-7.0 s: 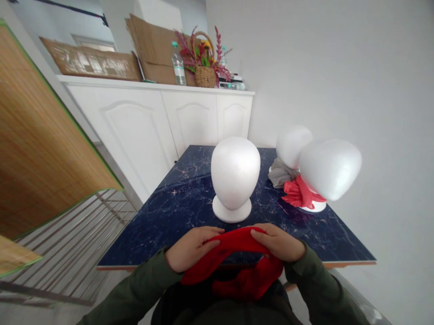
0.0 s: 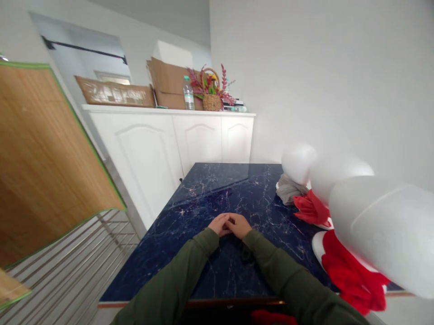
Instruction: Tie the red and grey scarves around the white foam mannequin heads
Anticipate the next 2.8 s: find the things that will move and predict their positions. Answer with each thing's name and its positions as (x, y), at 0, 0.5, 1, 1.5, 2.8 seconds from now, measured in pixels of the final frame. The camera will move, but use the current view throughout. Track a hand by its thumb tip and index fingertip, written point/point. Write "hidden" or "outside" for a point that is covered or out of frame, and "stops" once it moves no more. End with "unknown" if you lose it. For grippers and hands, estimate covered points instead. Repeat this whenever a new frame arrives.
left hand: (231, 215)/(232, 217) (233, 222)/(234, 217) (230, 222)/(233, 216) (229, 225)/(233, 216) (230, 226)/(233, 216)

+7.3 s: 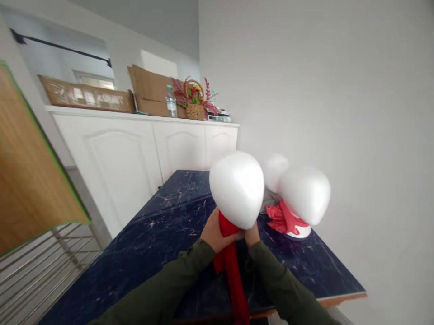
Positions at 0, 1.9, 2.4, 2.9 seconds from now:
white foam mannequin head: (237, 193) (221, 193) stops
deep red scarf: (231, 253) (179, 225) (184, 240) (188, 249)
left hand: (235, 235)/(226, 204) (177, 155)/(179, 156) (198, 214)/(197, 199) (224, 217)/(218, 201)
right hand: (238, 211)/(235, 207) (173, 216)/(177, 201) (237, 224)/(236, 223) (228, 234)/(226, 217)

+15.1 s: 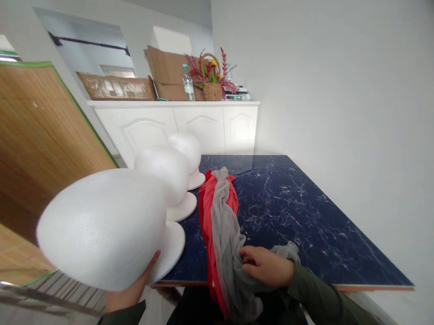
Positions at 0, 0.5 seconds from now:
right hand: (246, 269)/(239, 263) (262, 282)/(259, 290)

